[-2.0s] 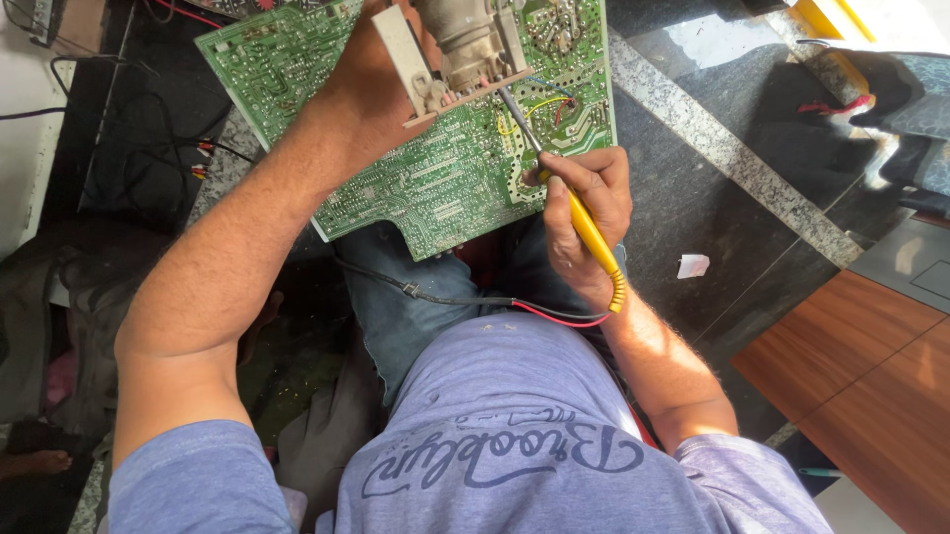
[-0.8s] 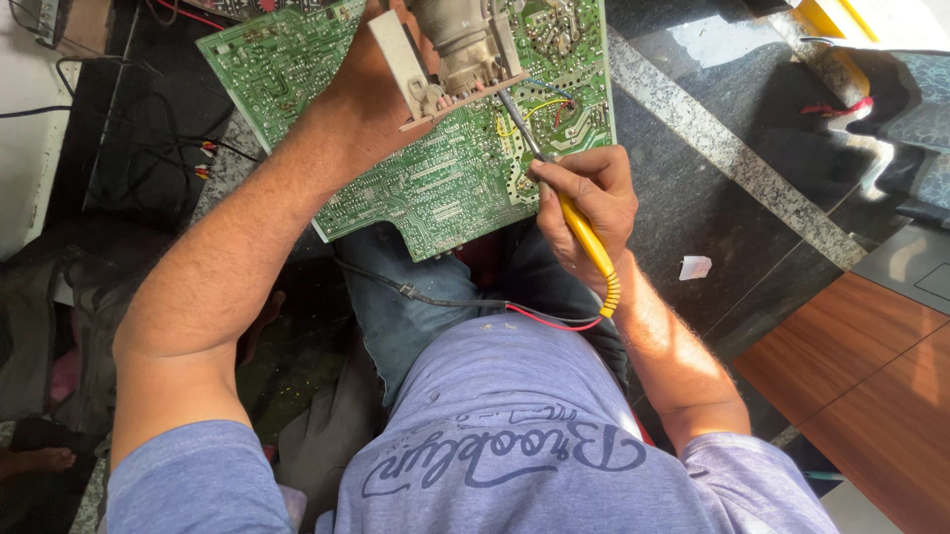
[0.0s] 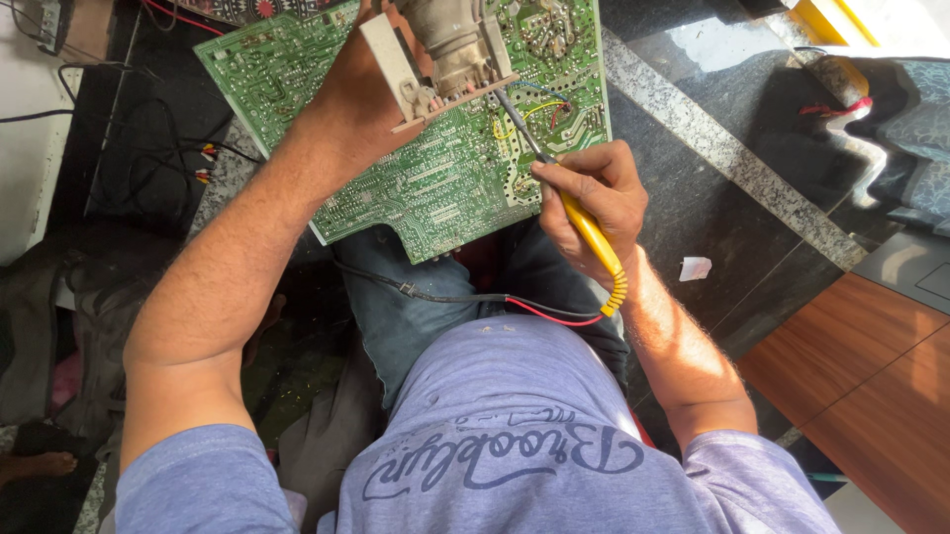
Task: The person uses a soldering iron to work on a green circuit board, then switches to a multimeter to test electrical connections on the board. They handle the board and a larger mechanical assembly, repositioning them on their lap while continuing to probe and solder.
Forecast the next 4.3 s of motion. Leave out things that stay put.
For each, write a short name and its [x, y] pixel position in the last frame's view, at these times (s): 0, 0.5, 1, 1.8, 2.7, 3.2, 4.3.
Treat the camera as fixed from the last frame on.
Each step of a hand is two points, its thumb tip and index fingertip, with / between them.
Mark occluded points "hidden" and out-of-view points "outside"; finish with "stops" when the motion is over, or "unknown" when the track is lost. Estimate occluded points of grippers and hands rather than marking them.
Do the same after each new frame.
yellow soldering iron: [576, 215] [578, 214] [582, 215] [582, 208] [632, 124] [635, 119] [568, 228]
left hand: [441, 106]/[412, 96] [439, 102]/[408, 102] [431, 102]/[413, 92] [445, 101]/[414, 103] [449, 117]/[427, 49] [420, 101]/[411, 92] [527, 240]/[539, 197]
right hand: [544, 187]/[542, 166] [549, 178]/[543, 164] [557, 179]/[549, 166] [554, 176]/[545, 161] [612, 130]/[610, 106] [623, 126]/[620, 101] [544, 229]/[545, 226]

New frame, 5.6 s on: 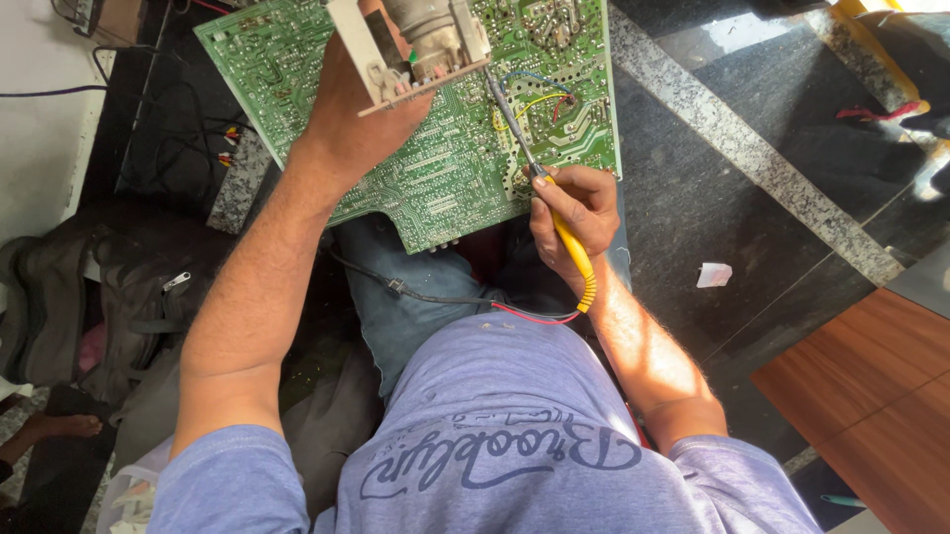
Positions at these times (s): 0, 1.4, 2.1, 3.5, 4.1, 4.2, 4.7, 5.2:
left hand: [435, 69]/[400, 63] [500, 93]/[454, 6] [454, 59]/outside [497, 97]/[458, 62] [491, 99]/[455, 65] [493, 96]/[458, 52] [491, 100]/[457, 63] [492, 99]/outside
right hand: [536, 196]/[538, 182] [548, 191]/[558, 174] [546, 195]/[555, 176] [537, 198]/[546, 181] [542, 203]/[548, 186] [545, 204]/[552, 189] [543, 198]/[549, 182] [541, 197]/[547, 180]

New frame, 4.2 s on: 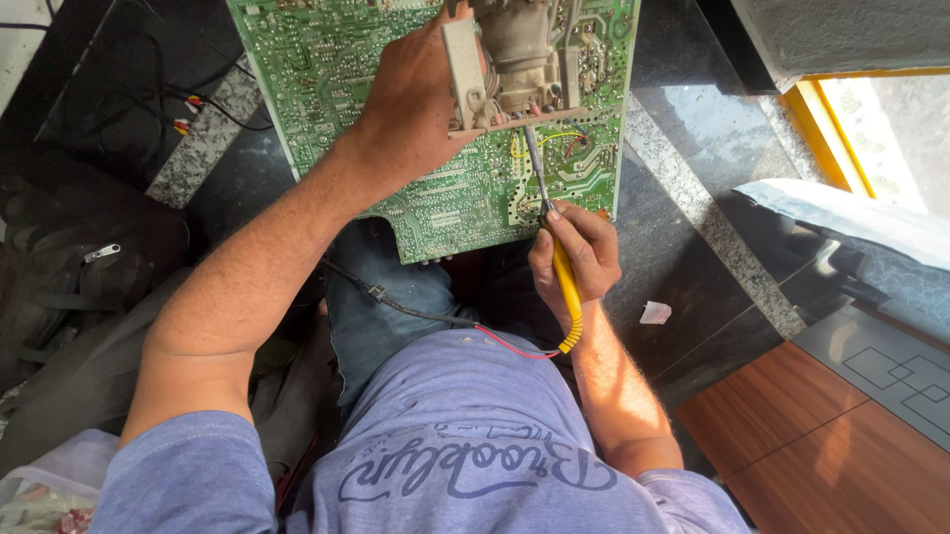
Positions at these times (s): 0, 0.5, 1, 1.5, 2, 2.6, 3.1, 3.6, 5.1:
left hand: [506, 119]/[482, 74] [503, 122]/[480, 83] [504, 121]/[468, 7] [509, 130]/[482, 13] [501, 123]/[486, 74] [510, 121]/[483, 85] [502, 114]/[479, 82] [503, 124]/[479, 85] [471, 112]/[456, 88]

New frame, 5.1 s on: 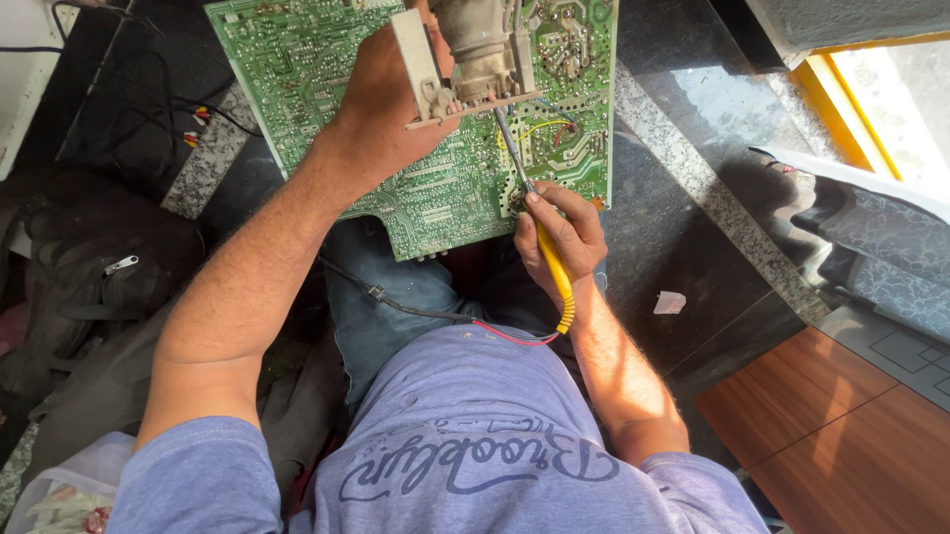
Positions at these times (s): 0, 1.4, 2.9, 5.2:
yellow soldering iron: [542, 233] [335, 270] [178, 141] hidden
left hand: [459, 103]/[441, 79] [350, 290]/[351, 270] [196, 147]/[171, 143] unknown
right hand: [522, 210]/[531, 195] [361, 299]/[322, 275] [679, 119]/[680, 96] [565, 218]/[562, 201]

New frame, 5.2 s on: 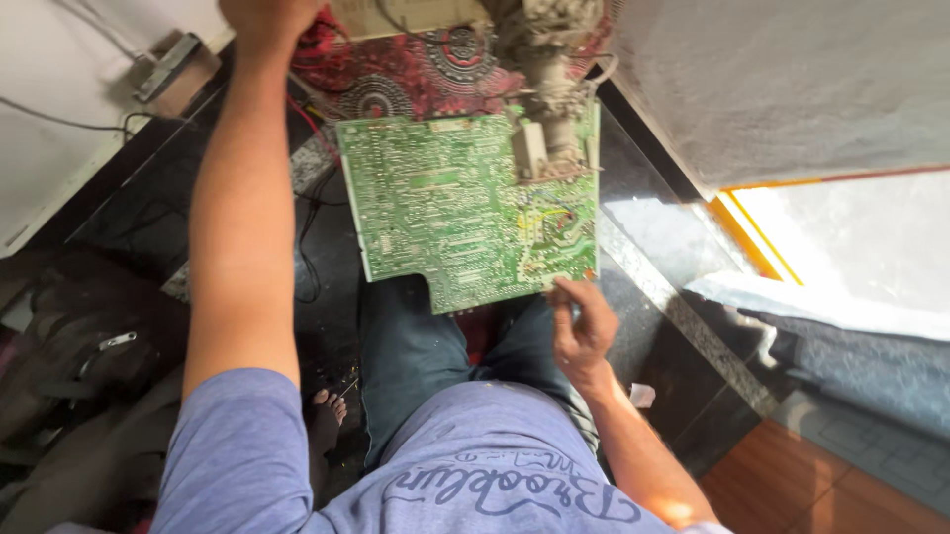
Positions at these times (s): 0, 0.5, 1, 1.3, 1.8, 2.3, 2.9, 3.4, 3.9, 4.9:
small green solder spool: hidden [129, 308] [207, 286] [258, 20] hidden hidden hidden [521, 210] [521, 210] hidden
red digital multimeter: hidden [125, 255] [501, 328] [598, 331] [634, 343] [530, 314] [636, 264] [883, 315] [680, 225] [599, 255]
red and black test leads: hidden hidden [445, 411] [481, 393] [489, 392] [479, 385] [636, 320] [747, 465] [633, 412] [561, 349]
right hand: [562, 295]/[561, 280] [382, 361]/[405, 273] [536, 413]/[516, 316] [627, 403]/[598, 322] [674, 402]/[620, 336] [562, 377]/[544, 299] [648, 334]/[662, 307] [858, 371]/[919, 343] [764, 396]/[753, 373] [627, 296]/[664, 268]

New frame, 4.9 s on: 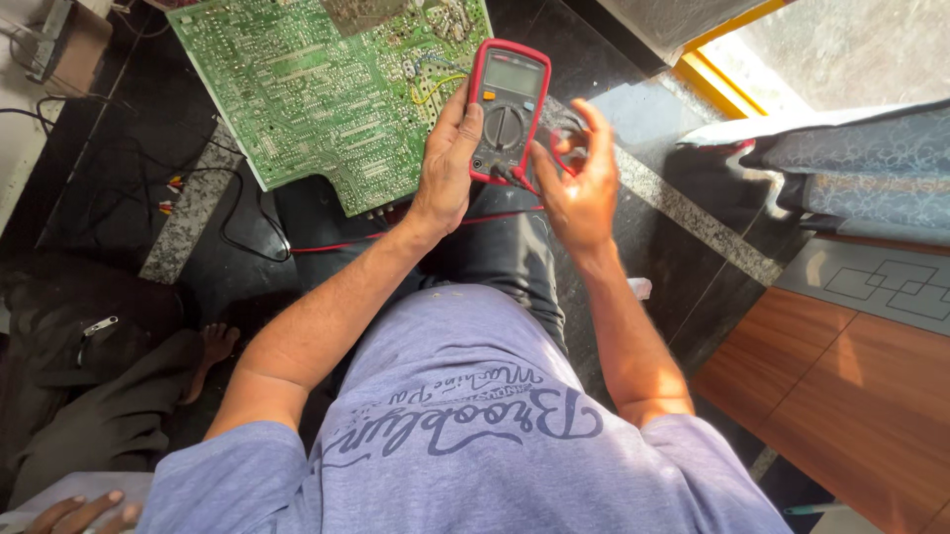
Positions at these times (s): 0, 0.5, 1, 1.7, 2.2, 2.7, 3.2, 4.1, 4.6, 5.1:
red digital multimeter: [505, 114] [504, 113] [506, 126] [340, 99] outside outside outside stops
red and black test leads: [482, 220] [478, 216] [371, 231] [462, 233] [388, 198] [312, 131] [311, 150] [276, 245] [402, 233] [434, 222]
left hand: [473, 107]/[485, 71] [467, 110]/[478, 69] [465, 116]/[482, 86] [310, 101]/[318, 69] outside outside outside [109, 146]/[167, 163] [145, 188]/[186, 206] [266, 210]/[243, 191]
right hand: [536, 149]/[569, 110] [493, 149]/[516, 127] [507, 151]/[498, 137] [525, 168]/[538, 120] [393, 217]/[371, 216] [305, 96]/[275, 110] [302, 124]/[279, 140] [419, 294]/[416, 291] [664, 155]/[665, 144] [653, 152]/[606, 159]

